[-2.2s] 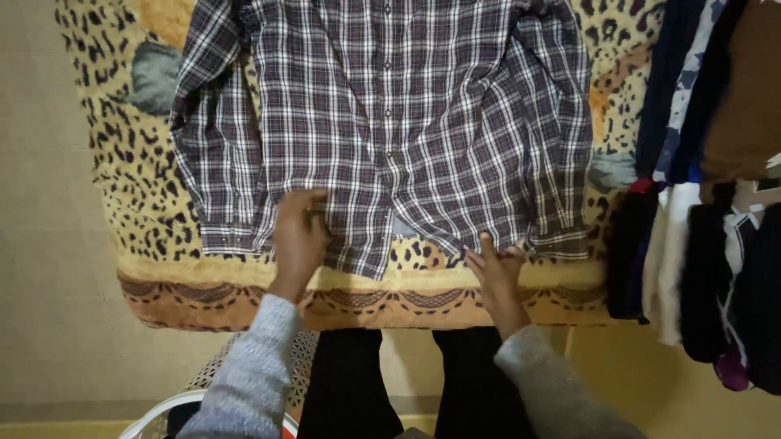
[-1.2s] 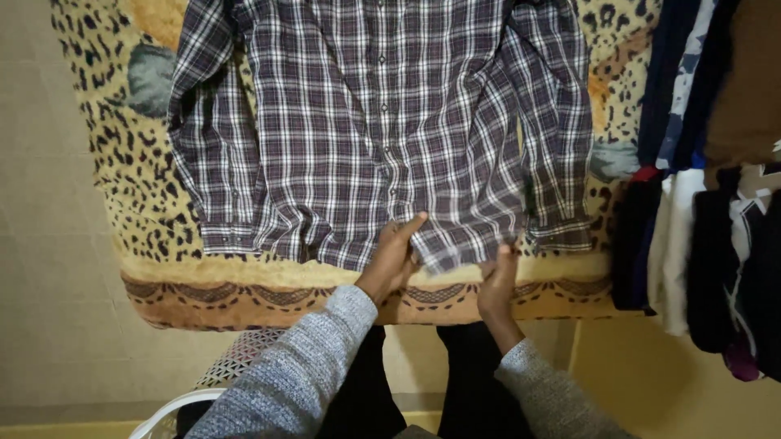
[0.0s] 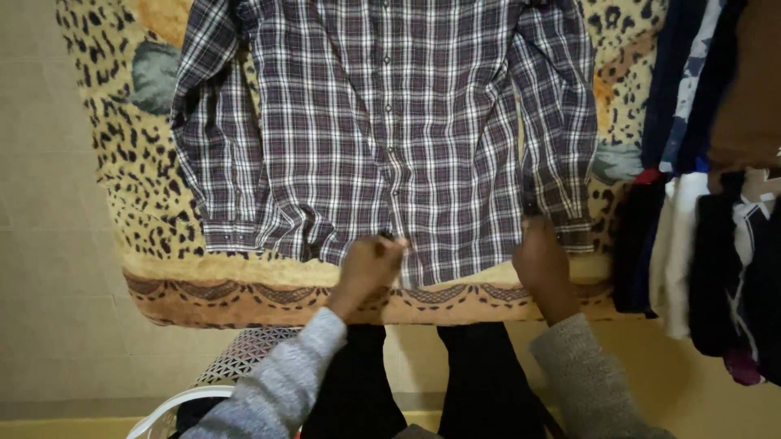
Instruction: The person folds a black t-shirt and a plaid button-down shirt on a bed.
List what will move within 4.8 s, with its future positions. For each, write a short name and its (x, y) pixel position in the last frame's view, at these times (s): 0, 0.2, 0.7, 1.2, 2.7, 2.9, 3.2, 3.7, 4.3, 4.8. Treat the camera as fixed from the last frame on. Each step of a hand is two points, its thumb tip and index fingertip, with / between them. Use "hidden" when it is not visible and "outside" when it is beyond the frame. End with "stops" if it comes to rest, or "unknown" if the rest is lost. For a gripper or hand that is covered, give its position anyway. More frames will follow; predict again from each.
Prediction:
left hand: (407, 242)/(395, 255) (316, 186)/(312, 192) (160, 155)/(150, 155) (368, 192)/(369, 187) (464, 201)/(465, 159) (452, 201)/(462, 159) (455, 198)/(469, 159) (474, 117)/(482, 111) (325, 146)/(332, 137) (387, 158)/(357, 105)
right hand: (524, 247)/(528, 226) (494, 214)/(503, 192) (409, 175)/(412, 157) (362, 133)/(346, 151) (578, 184)/(597, 166) (578, 200)/(599, 179) (588, 198)/(606, 192) (637, 113)/(667, 89) (374, 148)/(379, 108) (381, 109)/(380, 63)

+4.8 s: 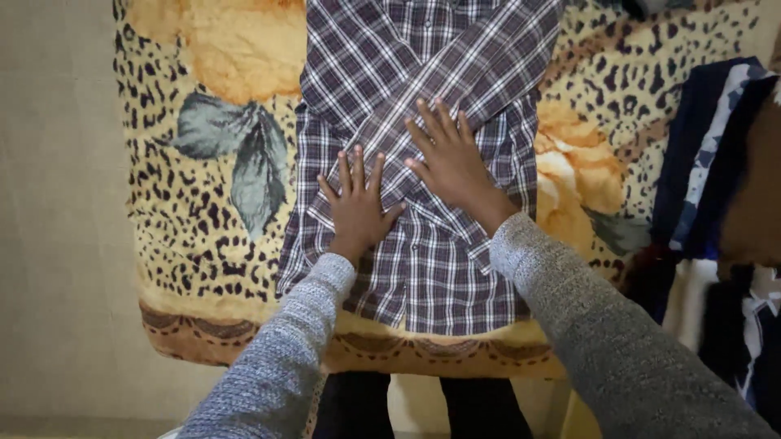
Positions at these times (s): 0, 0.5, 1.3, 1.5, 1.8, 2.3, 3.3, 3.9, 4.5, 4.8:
plaid button-down shirt: (417, 146) (421, 143) (421, 143) (421, 143) (421, 143) (421, 143) (420, 178) (418, 212) (420, 155) (416, 157)
left hand: (405, 206)/(380, 153) (403, 209)/(368, 157) (401, 209)/(364, 161) (403, 210)/(364, 159) (404, 207)/(368, 155) (403, 239)/(374, 178) (345, 329)/(351, 308) (354, 343)/(357, 343) (301, 91)/(319, 74) (310, 66)/(314, 38)
right hand: (405, 162)/(407, 118) (447, 112)/(452, 64) (396, 98)/(434, 58) (386, 130)/(403, 78) (392, 191)/(400, 140) (438, 339)/(438, 275) (484, 316)/(468, 301) (501, 343)/(490, 337) (526, 115)/(512, 97) (526, 56)/(522, 20)

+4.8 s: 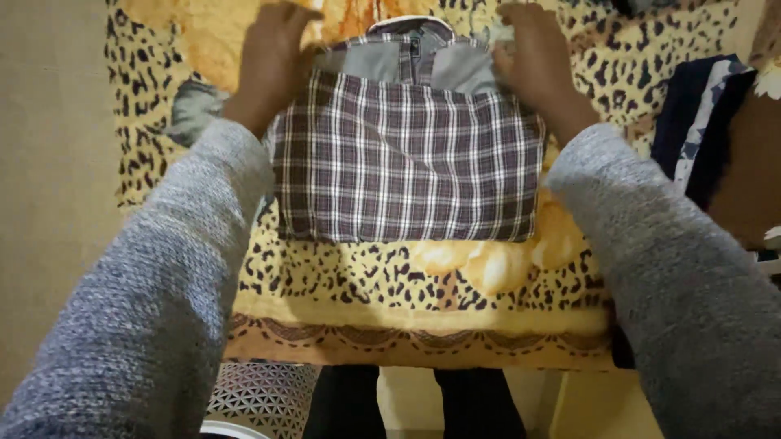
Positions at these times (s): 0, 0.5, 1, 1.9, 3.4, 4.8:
plaid button-down shirt: (408, 146) (406, 151) (402, 106) (400, 129) (401, 156) (391, 224)
left hand: (314, 45)/(318, 18) (313, 109)/(294, 88) (273, 2)/outside (381, 154)/(362, 113) (305, 210)/(314, 187) (416, 224)/(409, 194)
right hand: (505, 42)/(501, 9) (485, 115)/(496, 102) outside/(536, 10) (408, 132)/(430, 86) (501, 221)/(474, 188) (467, 242)/(462, 234)

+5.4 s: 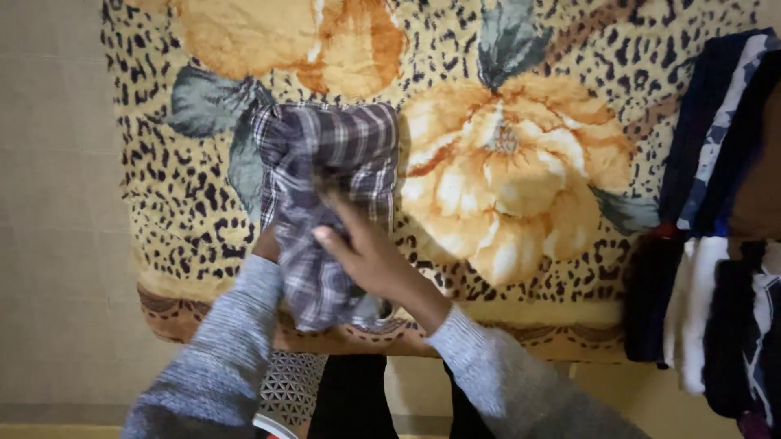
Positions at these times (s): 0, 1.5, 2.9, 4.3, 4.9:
plaid button-down shirt: (332, 207) (326, 204) (521, 160) outside outside
left hand: (285, 165)/(315, 163) (286, 166)/(291, 170) (470, 139)/(485, 116) (504, 158)/(463, 79) (507, 161)/(467, 81)
right hand: (323, 229)/(327, 199) (362, 179)/(383, 157) (598, 188)/(564, 168) outside outside

